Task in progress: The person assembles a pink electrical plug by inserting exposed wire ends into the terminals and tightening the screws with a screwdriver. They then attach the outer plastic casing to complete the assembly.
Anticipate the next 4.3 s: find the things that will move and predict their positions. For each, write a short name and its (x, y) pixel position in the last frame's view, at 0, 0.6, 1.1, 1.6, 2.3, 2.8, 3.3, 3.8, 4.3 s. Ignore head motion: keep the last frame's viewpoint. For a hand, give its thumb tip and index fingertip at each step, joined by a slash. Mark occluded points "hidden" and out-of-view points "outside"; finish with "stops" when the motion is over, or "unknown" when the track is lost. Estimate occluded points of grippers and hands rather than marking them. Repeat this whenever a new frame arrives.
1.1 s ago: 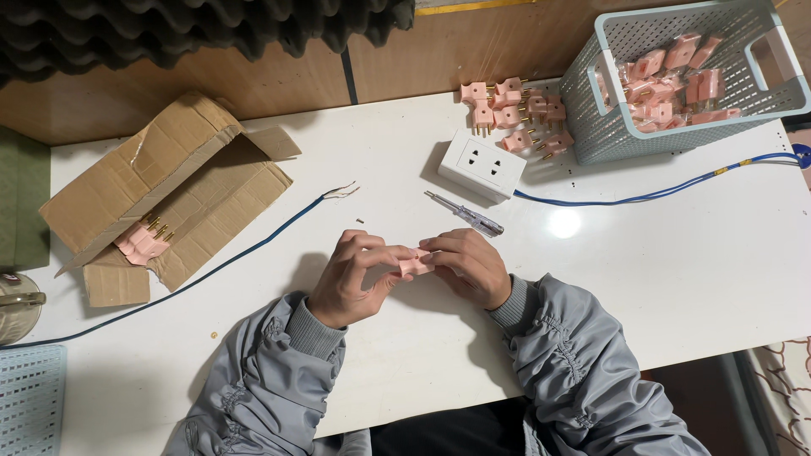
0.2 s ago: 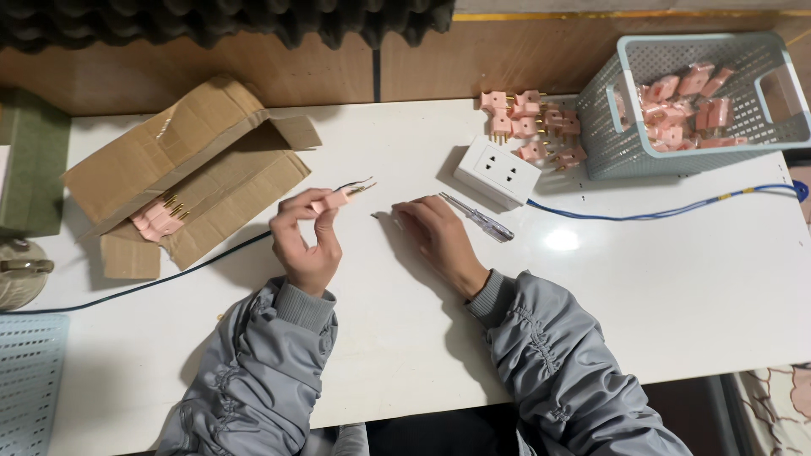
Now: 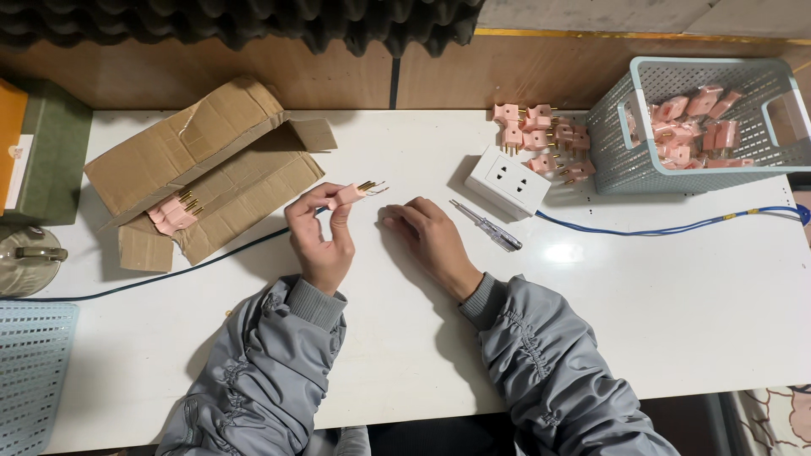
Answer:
pink two-pin plug: (347, 195) (398, 209) (414, 220) (419, 219) (399, 211) stops
clear-handled tester screwdriver: (488, 225) (488, 225) (488, 225) (488, 225) (474, 217) (446, 230) (441, 234) stops
left hand: (345, 201)/(328, 204) (391, 217)/(362, 218) (419, 230)/(388, 232) (419, 233)/(391, 243) (395, 218)/(367, 226) (400, 217)/(369, 226) (399, 222)/(370, 232) (399, 225)/(373, 239) (402, 224)/(373, 239)
right hand: (389, 221)/(391, 212) (427, 232)/(423, 233) (425, 226)/(423, 224) (425, 225)/(433, 220) (480, 225)/(488, 215) (461, 241)/(450, 222) (454, 246)/(447, 233) stops

